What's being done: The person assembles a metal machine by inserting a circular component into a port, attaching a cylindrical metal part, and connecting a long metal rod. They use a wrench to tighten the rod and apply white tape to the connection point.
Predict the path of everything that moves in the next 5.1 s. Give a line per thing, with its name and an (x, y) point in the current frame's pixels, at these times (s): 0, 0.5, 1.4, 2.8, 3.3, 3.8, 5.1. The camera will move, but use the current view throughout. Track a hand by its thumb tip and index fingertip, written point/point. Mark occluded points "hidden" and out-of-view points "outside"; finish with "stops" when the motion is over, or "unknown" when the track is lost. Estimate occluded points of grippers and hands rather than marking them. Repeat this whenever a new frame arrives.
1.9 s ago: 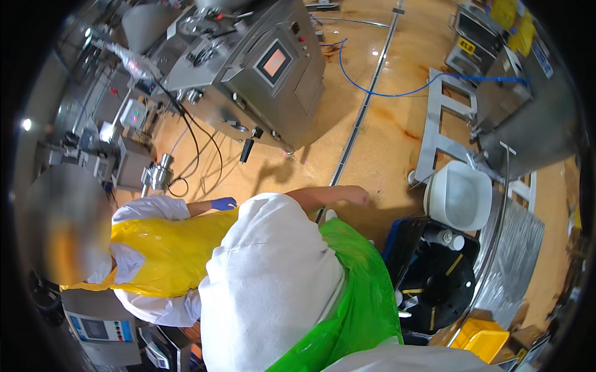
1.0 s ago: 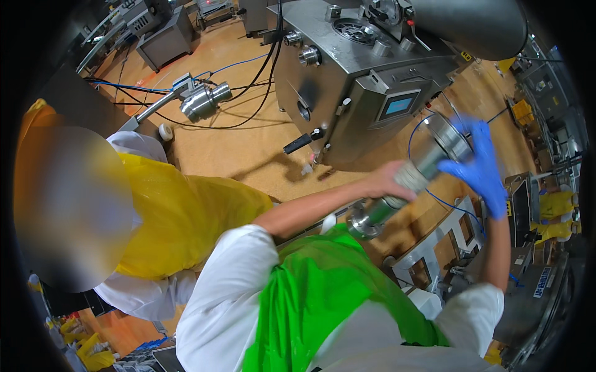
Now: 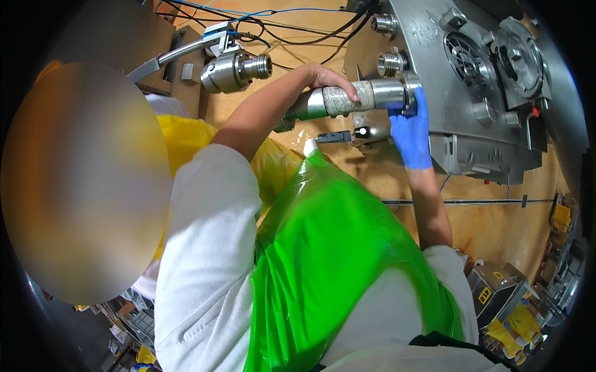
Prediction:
steel pipe with white tape wrap and coupling nuts: (346, 99) (329, 102) (329, 85) (328, 68) (327, 69) (326, 69) (331, 66)
left hand: (357, 101)/(355, 108) (352, 108)/(337, 118) (324, 91)/(333, 86) (316, 82)/(321, 77) (319, 85)/(318, 77) (320, 78)/(322, 86) (324, 81)/(331, 78)
right hand: (418, 91)/(405, 84) (383, 103)/(366, 98) (381, 105)/(375, 98) (372, 68)/(370, 66) (368, 69)/(370, 68) (367, 70)/(371, 67) (376, 62)/(374, 62)

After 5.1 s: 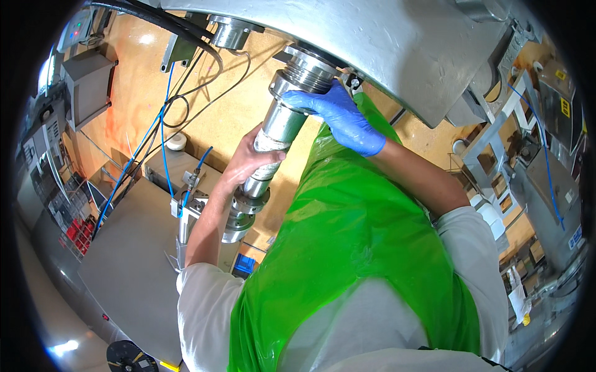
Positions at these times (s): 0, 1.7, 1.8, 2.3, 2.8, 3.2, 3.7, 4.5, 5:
left hand: (283, 159)/(280, 128) (273, 121)/(284, 118) (269, 87)/(289, 92) (279, 77)/(287, 76) (281, 84)/(295, 89) (279, 99)/(299, 110) stops
right hand: (293, 99)/(288, 85) (332, 93)/(313, 92) (334, 102)/(319, 97) (335, 106)/(322, 97) (331, 97)/(321, 94) (328, 95)/(317, 93) (323, 101)/(318, 109) (316, 87)/(310, 99) (313, 90)/(317, 104)

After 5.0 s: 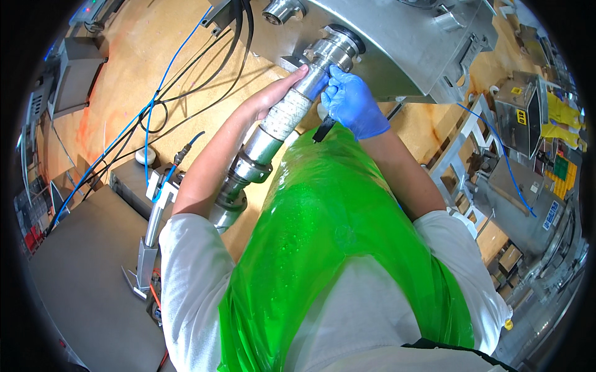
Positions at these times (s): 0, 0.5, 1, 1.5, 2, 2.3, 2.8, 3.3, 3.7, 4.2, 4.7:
steel pipe with white tape wrap and coupling nuts: (287, 114) (281, 115) (280, 114) (287, 115) (289, 113) (296, 108) (278, 120) (284, 126) (281, 125) (286, 121) (282, 118)
left hand: (308, 68)/(314, 91) (303, 68)/(309, 90) (294, 60)/(305, 76) (310, 65)/(312, 70) (307, 53)/(307, 61) (312, 53)/(302, 57) (293, 131)/(289, 123) (273, 114)/(261, 112) (274, 116)/(260, 112) (269, 119)/(257, 114) (268, 123)/(259, 117)
right hand: (332, 68)/(335, 78) (322, 75)/(315, 70) (323, 76)/(319, 73) (333, 101)/(330, 93) (318, 52)/(314, 50) (316, 46)/(310, 40) (271, 163)/(224, 143) (270, 164)/(223, 146) (267, 163)/(219, 146) (267, 162)/(219, 143) (245, 148)/(237, 144)

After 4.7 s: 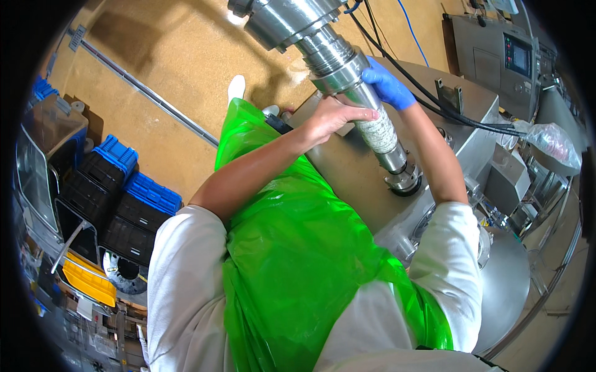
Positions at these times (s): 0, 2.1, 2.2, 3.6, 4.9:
left hand: (375, 114)/(373, 100) (362, 115)/(356, 93) (359, 115)/(353, 94) (372, 115)/(369, 99) (364, 109)/(362, 97)
right hand: (355, 77)/(337, 56) (320, 98)/(357, 53) (319, 98)/(356, 54) (327, 78)/(342, 43) (356, 69)/(360, 53)

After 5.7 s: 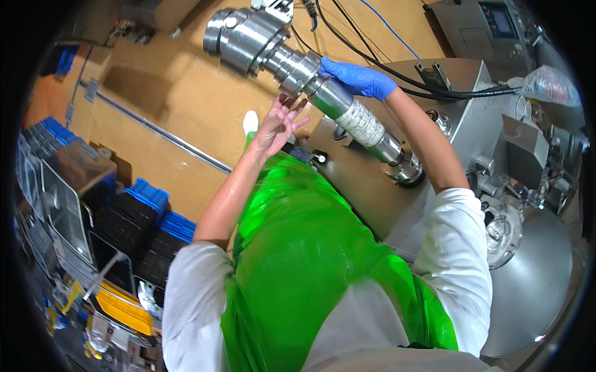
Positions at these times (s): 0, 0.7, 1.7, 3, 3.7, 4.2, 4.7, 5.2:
steel pipe with white tape wrap and coupling nuts: (359, 123) (343, 119) (340, 117) (360, 119) (360, 119) (354, 115) (359, 121) (354, 116)
long flat steel hook wrench: hidden hidden hidden (402, 266) (403, 226) (436, 205) (454, 177) (378, 220)
left hand: (282, 114)/(291, 91) (270, 91)/(286, 91) (281, 95)/(287, 94) (294, 112)/(298, 118) (435, 142)/(436, 134) (417, 127)/(413, 134) (417, 133)/(411, 138) (428, 146)/(424, 144)
right hand: (318, 67)/(312, 75) (319, 63)/(314, 65) (317, 67)/(318, 66) (388, 250)/(381, 252) (412, 272)/(405, 279) (468, 232)/(463, 242) (474, 211)/(473, 216) (372, 257)/(377, 252)

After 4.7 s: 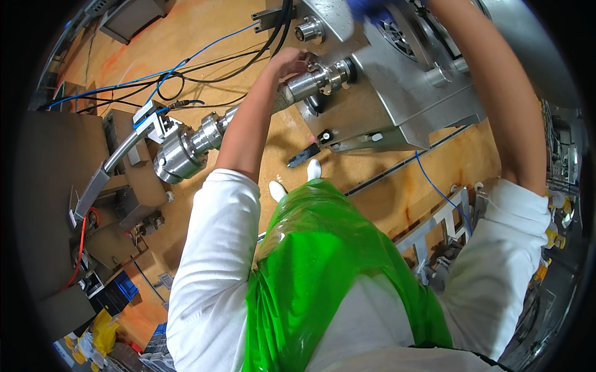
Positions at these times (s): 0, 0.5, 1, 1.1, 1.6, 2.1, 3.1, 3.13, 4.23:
steel pipe with white tape wrap and coupling nuts: (276, 100) (266, 105) (270, 101) (266, 103) (263, 107) stops
long flat steel hook wrench: (345, 28) (364, 118) (377, 63) (374, 83) (337, 133) (367, 113) (376, 113) (376, 114) (344, 121)
left hand: (306, 50)/(311, 57) (312, 46)/(313, 48) (307, 48)/(313, 52) (300, 50)/(307, 54) (332, 77)/(330, 71) (312, 52)/(317, 53) (314, 53)/(322, 55) (314, 54)/(321, 55) (333, 72)/(337, 68)
right hand: (363, 19)/(369, 21) (392, 142)/(392, 134) (391, 50)/(387, 50) (394, 80)/(395, 78) (346, 165)/(348, 159) (395, 138)/(397, 135) (397, 131)/(402, 128) (395, 136)/(399, 131) (351, 144)/(353, 137)

